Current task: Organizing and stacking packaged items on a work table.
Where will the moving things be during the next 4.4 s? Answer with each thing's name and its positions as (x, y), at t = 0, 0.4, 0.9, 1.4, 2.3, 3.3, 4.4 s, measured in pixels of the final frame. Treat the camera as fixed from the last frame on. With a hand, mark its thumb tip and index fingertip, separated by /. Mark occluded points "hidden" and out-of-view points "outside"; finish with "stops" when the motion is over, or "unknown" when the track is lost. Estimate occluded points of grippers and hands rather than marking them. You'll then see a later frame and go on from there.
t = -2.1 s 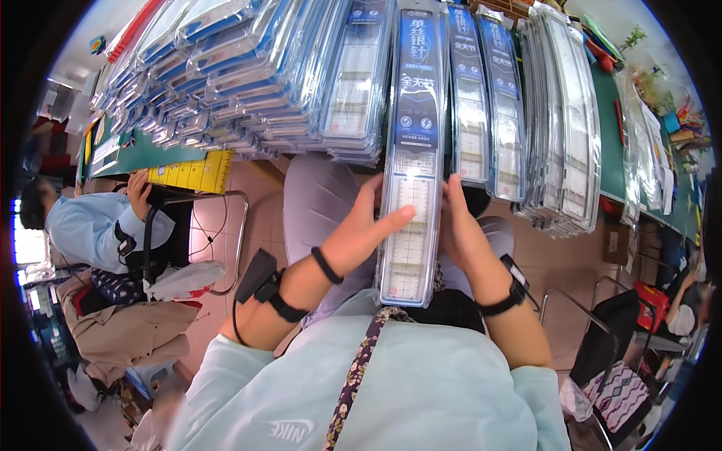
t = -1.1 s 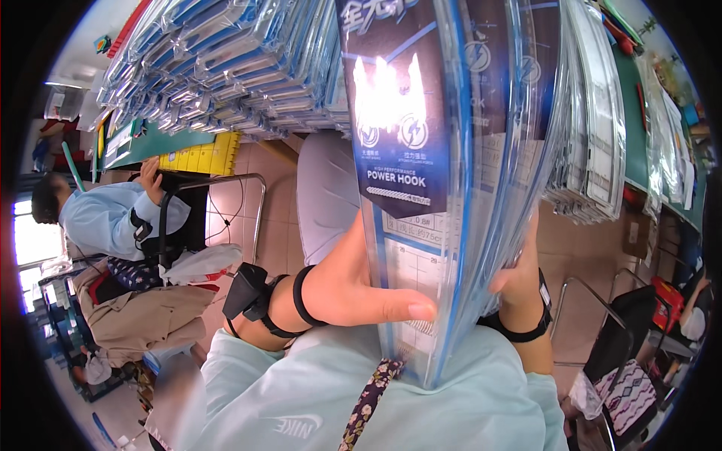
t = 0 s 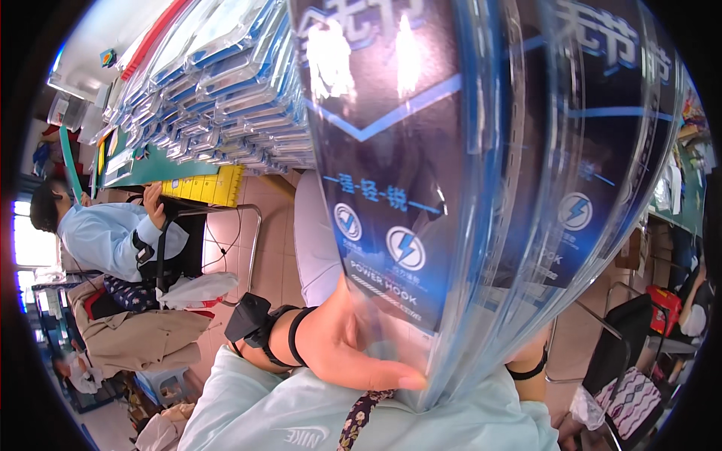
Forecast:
stack of blue fishing hook packages: (474, 214) (489, 216) (478, 216) (435, 162) (433, 138) (427, 130) (434, 123)
left hand: (395, 389)/(408, 240) (394, 391)/(421, 261) (406, 385)/(439, 295) (448, 246)/(418, 159) (422, 150)/(417, 144) (399, 137)/(430, 136) (393, 244)/(390, 187)
right hand: (487, 367)/(497, 287) (494, 361)/(502, 289) (496, 353)/(498, 289) (492, 240)/(478, 193) (446, 153)/(428, 147) (442, 117)/(429, 122) (417, 249)/(449, 187)

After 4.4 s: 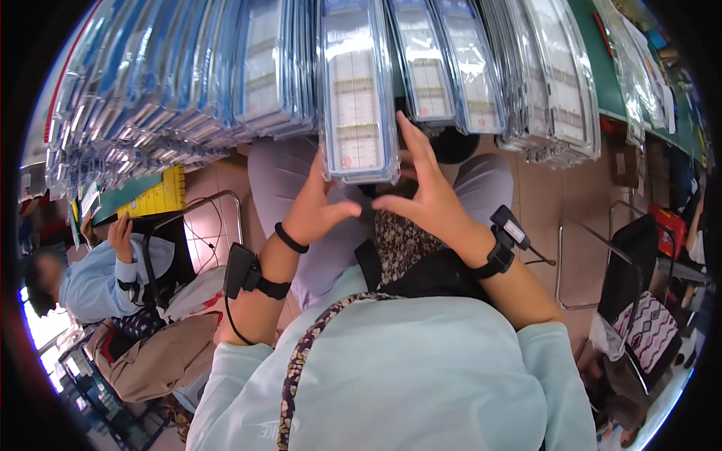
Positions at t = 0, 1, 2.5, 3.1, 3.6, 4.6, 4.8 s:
stack of blue fishing hook packages: (354, 51) (344, 12) (334, 14) (334, 14) (334, 14) hidden hidden
stack of blue fishing hook packages: (269, 39) (269, 39) (290, 91) (287, 96) (294, 111) (381, 145) (427, 198)
left hand: (349, 205)/(337, 138) (353, 164)/(327, 134) (284, 211)/(329, 198) (240, 148)/(309, 129) (291, 188)/(312, 141) (379, 356)/(344, 198) (389, 395)/(404, 259)
right hand: (380, 203)/(404, 123) (374, 145)/(407, 97) (323, 183)/(346, 150) (345, 130)/(308, 142) (341, 141)/(310, 152) (424, 221)/(398, 146) (492, 233)/(436, 134)

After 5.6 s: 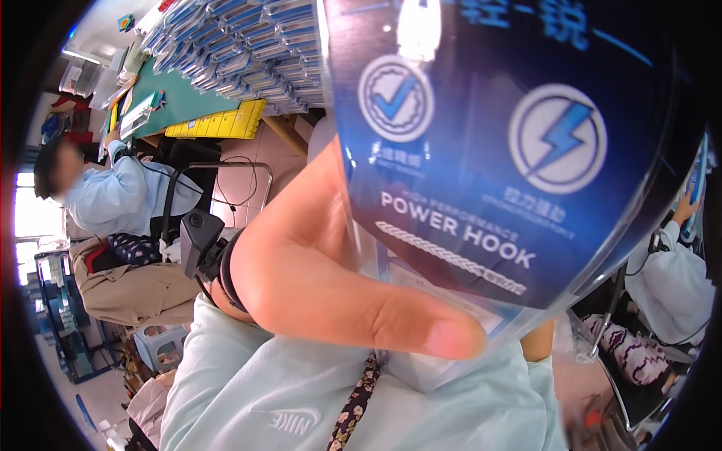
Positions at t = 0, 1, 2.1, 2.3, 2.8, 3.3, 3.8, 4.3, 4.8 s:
stack of blue fishing hook packages: (485, 209) (447, 152) (432, 178) (429, 176) (420, 162) (435, 162) (439, 171) (422, 186) (408, 204)
left hand: (445, 346)/(520, 167) (412, 372)/(463, 118) (300, 263)/(365, 133) (302, 235)/(356, 125) (354, 213)/(414, 107) (303, 201)/(359, 103) (204, 219)/(286, 115) (200, 216)/(257, 114) (192, 217)/(235, 127)

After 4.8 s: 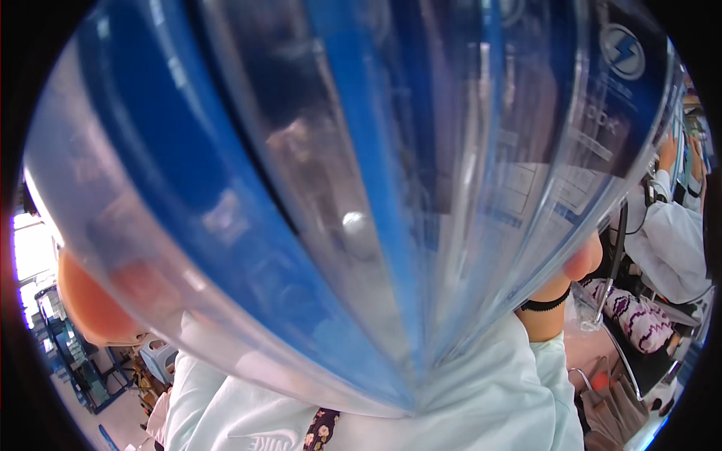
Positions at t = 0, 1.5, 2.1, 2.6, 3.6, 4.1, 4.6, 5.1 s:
stack of blue fishing hook packages: (367, 192) (389, 88) (342, 60) (346, 49) (339, 87) (353, 76) (359, 40) (364, 36)
left hand: (142, 240)/(173, 131) (174, 248)/(209, 150) (193, 232)/(247, 127) (321, 30)/(355, 8) (326, 57)/(352, 69) (311, 108)/(368, 118) (314, 73)/(370, 82) (326, 85)/(376, 91)
right hand: (567, 298)/(550, 152) (566, 305)/(558, 150) (470, 256)/(475, 52) (386, 35)/(418, 29) (375, 84)/(341, 96) (390, 95)/(354, 103) (399, 133)/(391, 132) (381, 164)/(398, 140)

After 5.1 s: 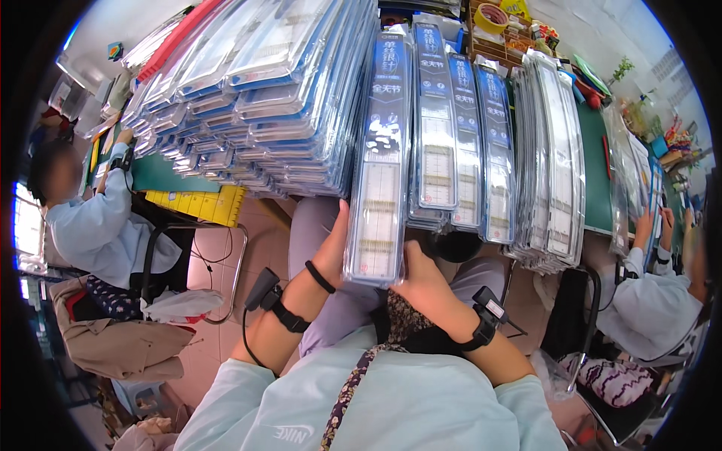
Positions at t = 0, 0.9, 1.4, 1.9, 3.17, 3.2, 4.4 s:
stack of blue fishing hook packages: (434, 122) (430, 119) (429, 108) (431, 103) (428, 108) stops
stack of blue fishing hook packages: (381, 158) (389, 120) (388, 105) (394, 97) (390, 101) stops
left hand: (344, 203)/(385, 210) (389, 224)/(380, 190) (376, 204)/(366, 177) (375, 177)/(366, 170) (377, 202)/(365, 192) (377, 202)/(364, 191) (386, 205)/(355, 169)
right hand: (384, 278)/(399, 257) (407, 234)/(445, 203) (421, 224)/(446, 191) (417, 212)/(447, 190) (412, 200)/(438, 181) (413, 200)/(439, 180) (399, 204)/(431, 171)

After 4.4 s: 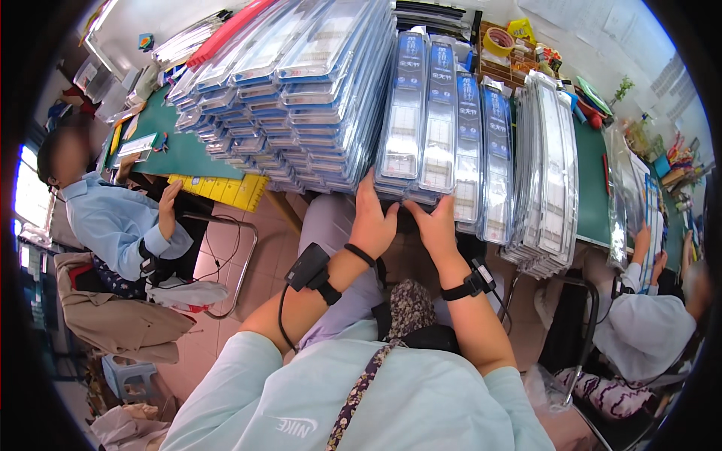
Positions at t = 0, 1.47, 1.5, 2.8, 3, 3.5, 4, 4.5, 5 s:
single blue fishing hook package: (329, 28) (329, 28) (329, 28) (329, 28) (329, 28) (331, 24) (386, 29) (549, 99) (558, 111)
left hand: (395, 205)/(369, 170) (389, 192)/(373, 155) (389, 193)/(372, 155) (352, 216)/(343, 202) (346, 126)/(300, 59) (361, 132)/(330, 58) (375, 153)/(388, 122) (345, 148)/(307, 88) (354, 138)/(316, 80)
right hand: (407, 205)/(437, 178) (420, 202)/(454, 165) (419, 203)/(455, 166) (471, 139)/(465, 125) (482, 112)/(470, 99) (414, 88)/(404, 94) (401, 78)/(392, 75) (491, 257)/(499, 193) (505, 252)/(518, 195)

